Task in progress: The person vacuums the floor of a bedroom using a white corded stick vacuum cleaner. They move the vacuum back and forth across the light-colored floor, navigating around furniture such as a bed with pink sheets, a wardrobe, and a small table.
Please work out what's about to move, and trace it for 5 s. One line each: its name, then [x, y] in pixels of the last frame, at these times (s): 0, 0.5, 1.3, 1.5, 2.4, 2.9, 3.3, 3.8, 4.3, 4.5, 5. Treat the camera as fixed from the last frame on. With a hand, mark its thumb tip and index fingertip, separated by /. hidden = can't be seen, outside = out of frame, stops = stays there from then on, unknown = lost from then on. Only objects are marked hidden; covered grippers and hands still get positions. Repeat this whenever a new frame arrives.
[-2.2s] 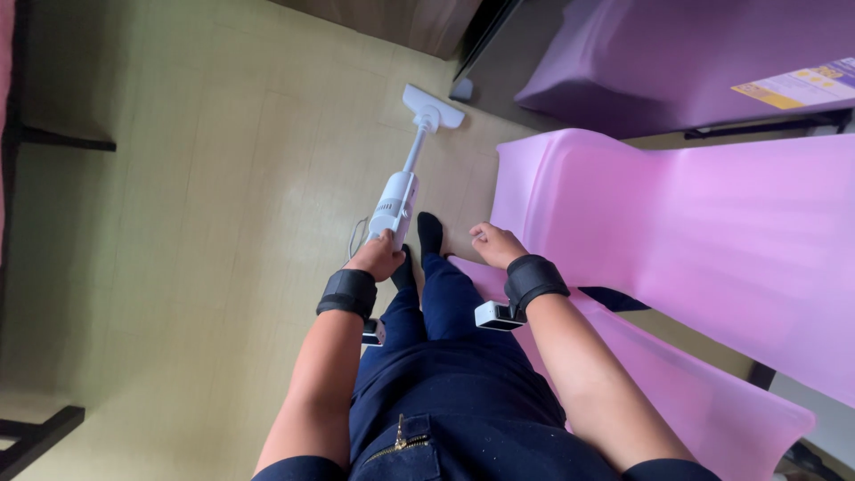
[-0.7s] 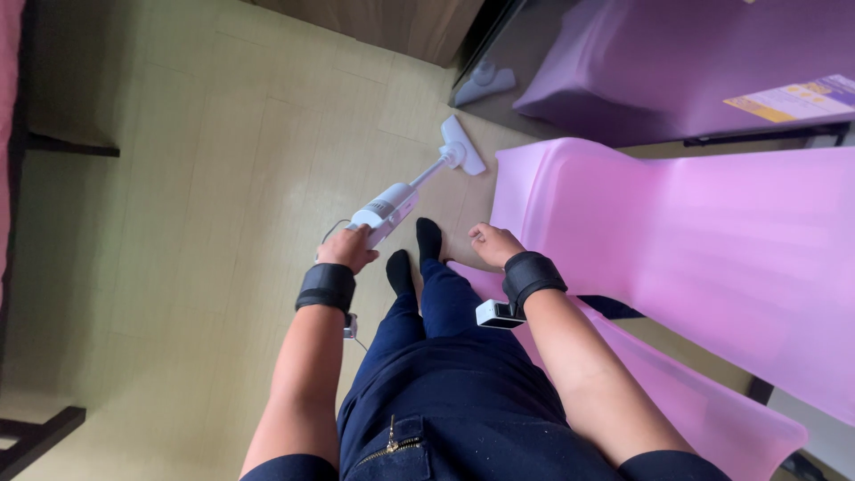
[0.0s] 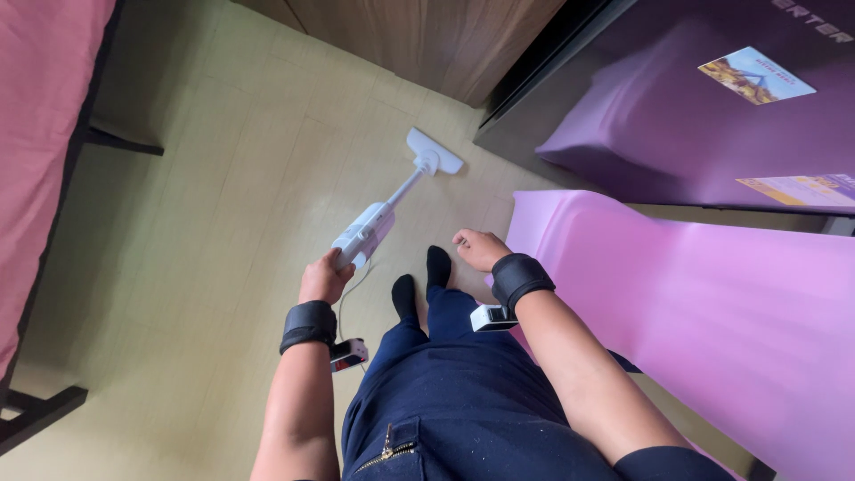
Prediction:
white corded stick vacuum cleaner: [374, 220] [392, 169] [397, 156] [401, 158] [378, 209] [380, 192] [384, 171] [374, 168] [335, 173] [320, 172] [296, 143]
left hand: [353, 267]/[342, 251] [393, 216]/[372, 192] [383, 229]/[384, 180] [381, 230]/[391, 180] [282, 241]/[308, 224] [264, 231]/[286, 215] [251, 219]/[273, 202] [247, 213]/[267, 198] [201, 217]/[225, 201] [182, 209]/[203, 196] [137, 219]/[160, 201]
right hand: [462, 247]/[458, 240] [468, 229]/[466, 223] [391, 204]/[410, 187] [393, 205]/[413, 188] [367, 267]/[399, 231] [367, 246]/[395, 213] [372, 224]/[404, 194] [365, 217]/[394, 204] [324, 224]/[354, 207] [304, 222]/[333, 208] [284, 198]/[315, 180]

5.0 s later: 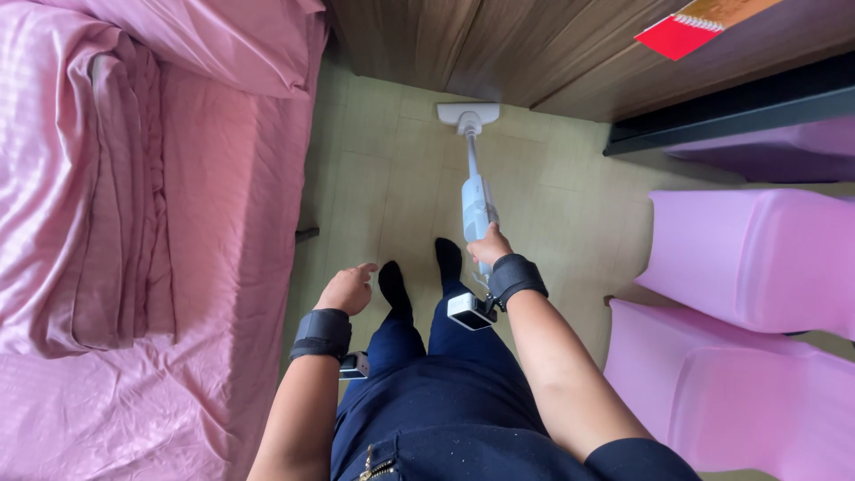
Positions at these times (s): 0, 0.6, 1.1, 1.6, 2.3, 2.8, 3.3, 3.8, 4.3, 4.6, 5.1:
white corded stick vacuum cleaner: [476, 195] [475, 208] [452, 206] [415, 185] [390, 180] [385, 201] [359, 209] [340, 183] [336, 186] [365, 192] [408, 250]
left hand: [363, 287]/[375, 267] [379, 267]/[390, 255] [348, 280]/[360, 263] [328, 293]/[338, 273] [318, 297]/[327, 278] [313, 314]/[321, 294] [297, 349]/[301, 330] [303, 329]/[305, 310] [310, 314]/[310, 295] [321, 339]/[321, 316] [311, 413]/[311, 391]
right hand: [474, 249]/[492, 226] [483, 269]/[501, 234] [461, 263]/[476, 229] [414, 244]/[426, 215] [382, 235]/[394, 214] [388, 262]/[402, 228] [356, 261]/[368, 240] [340, 234]/[352, 215] [328, 236]/[338, 220] [367, 243]/[385, 208] [454, 292]/[441, 256]

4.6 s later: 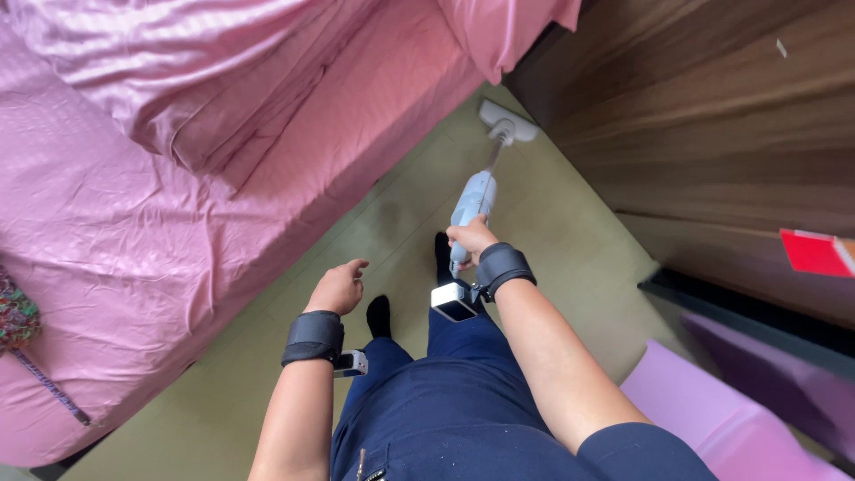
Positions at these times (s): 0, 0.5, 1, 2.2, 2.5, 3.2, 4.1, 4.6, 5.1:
white corded stick vacuum cleaner: [478, 191] [464, 260] [451, 309] [509, 337] [490, 359] [423, 337] [388, 304] [414, 335] [395, 319]
left hand: [355, 283]/[366, 262] [287, 334]/[297, 315] [304, 349]/[315, 329] [329, 417]/[335, 391] [307, 397]/[317, 373] [236, 380]/[248, 358] [214, 395]/[225, 370] [202, 406]/[212, 380] [196, 444]/[200, 418]
right hand: [449, 233]/[479, 214] [476, 323]/[484, 286] [480, 374]/[480, 331] [561, 385]/[553, 356] [528, 423]/[524, 390] [438, 387]/[439, 355] [402, 350]/[407, 317] [453, 395]/[451, 353] [434, 368]/[432, 328]

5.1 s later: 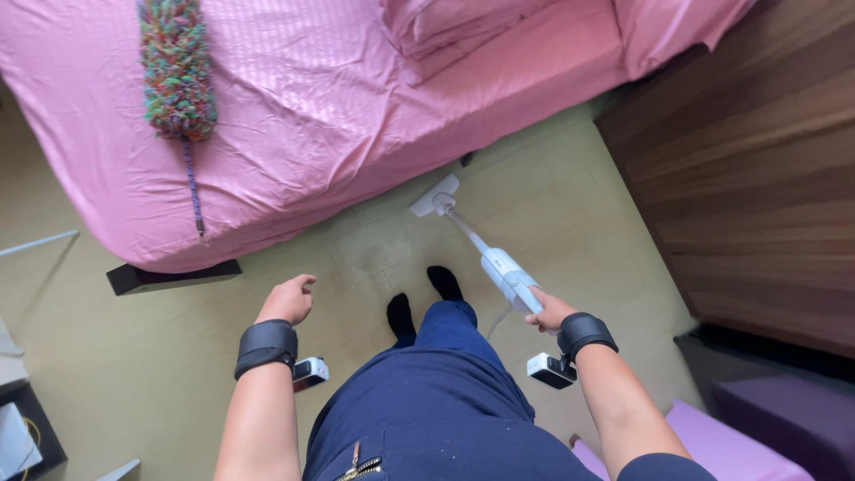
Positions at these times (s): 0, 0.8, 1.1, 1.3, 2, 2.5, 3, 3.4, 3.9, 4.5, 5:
white corded stick vacuum cleaner: [500, 265] [468, 268] [467, 296] [464, 321] [390, 304] [361, 318] [312, 359] [265, 338] [228, 365] outside outside
left hand: [305, 295]/[312, 277] [290, 373]/[294, 353] [277, 380]/[282, 357] [253, 400]/[261, 379] [197, 458]/[202, 432] [173, 469]/[181, 443] outside outside outside outside outside
right hand: [527, 319]/[529, 285] [504, 327]/[495, 283] [514, 356]/[501, 311] [516, 385]/[503, 338] [430, 358]/[421, 312] [403, 369]/[393, 320] [356, 416]/[349, 361] [306, 392]/[302, 340] [264, 423]/[268, 367] outside outside

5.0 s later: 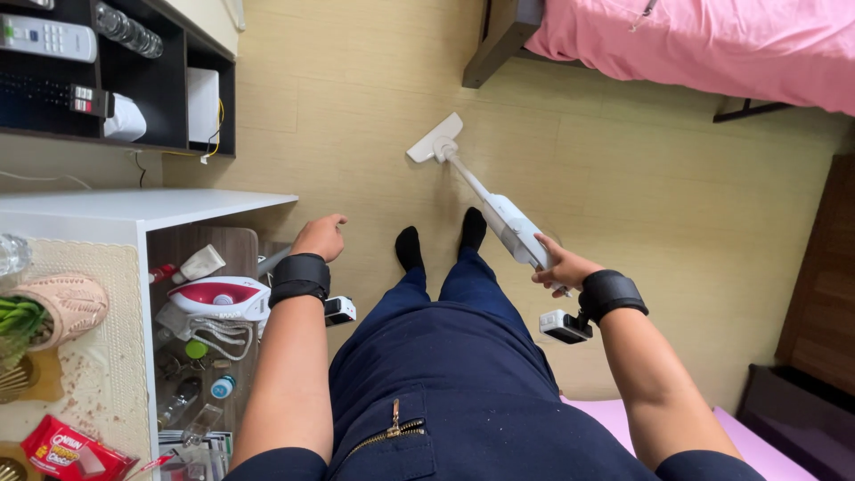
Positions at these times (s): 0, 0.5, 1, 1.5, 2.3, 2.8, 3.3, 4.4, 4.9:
white corded stick vacuum cleaner: [504, 215] [472, 186] [462, 181] [463, 179] [424, 230] [410, 267] [446, 203] [433, 217] [428, 203]
left hand: [336, 230]/[343, 218] [355, 227]/[362, 215] [430, 236]/[425, 204] [485, 240]/[459, 181] [413, 278]/[396, 257] [397, 324]/[379, 317] [449, 248]/[432, 221] [433, 267]/[421, 238] [433, 247]/[415, 225]
right hand: [534, 279]/[535, 234] [488, 248]/[479, 221] [482, 239]/[461, 205] [487, 237]/[463, 188] [522, 230]/[506, 215] [550, 220]/[538, 214] [546, 222]/[537, 219] stops

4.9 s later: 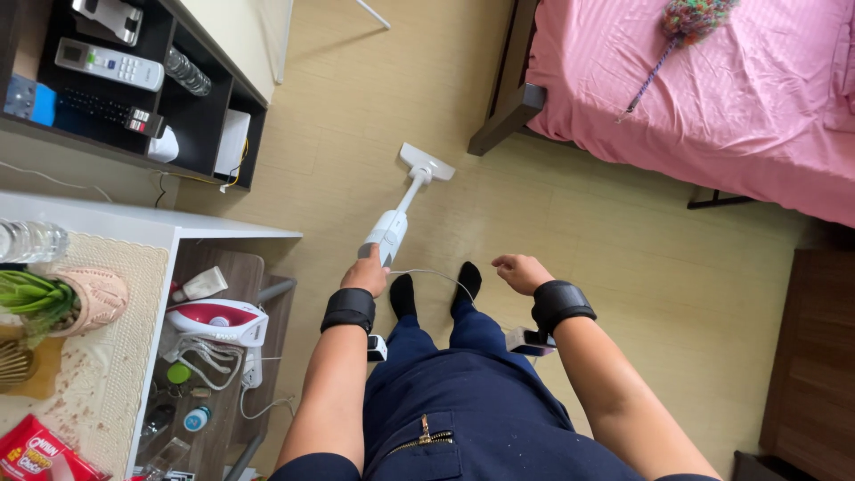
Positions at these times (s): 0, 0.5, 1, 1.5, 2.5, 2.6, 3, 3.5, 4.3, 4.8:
white corded stick vacuum cleaner: [390, 227] [397, 210] [411, 171] [427, 135] [438, 68] [442, 62] [434, 16] outside outside outside
left hand: [386, 269]/[374, 246] [395, 247]/[391, 223] [409, 210]/[399, 188] [423, 173]/[415, 151] [420, 101]/[427, 88] [423, 95]/[431, 80] [415, 44]/[421, 33] outside outside outside
right hand: [499, 267]/[493, 263] [495, 256]/[489, 252] [496, 225]/[491, 221] [509, 177]/[503, 174] [526, 110]/[520, 112] [525, 99]/[519, 101] [502, 58]/[497, 62] [476, 6]/[471, 11] outside outside

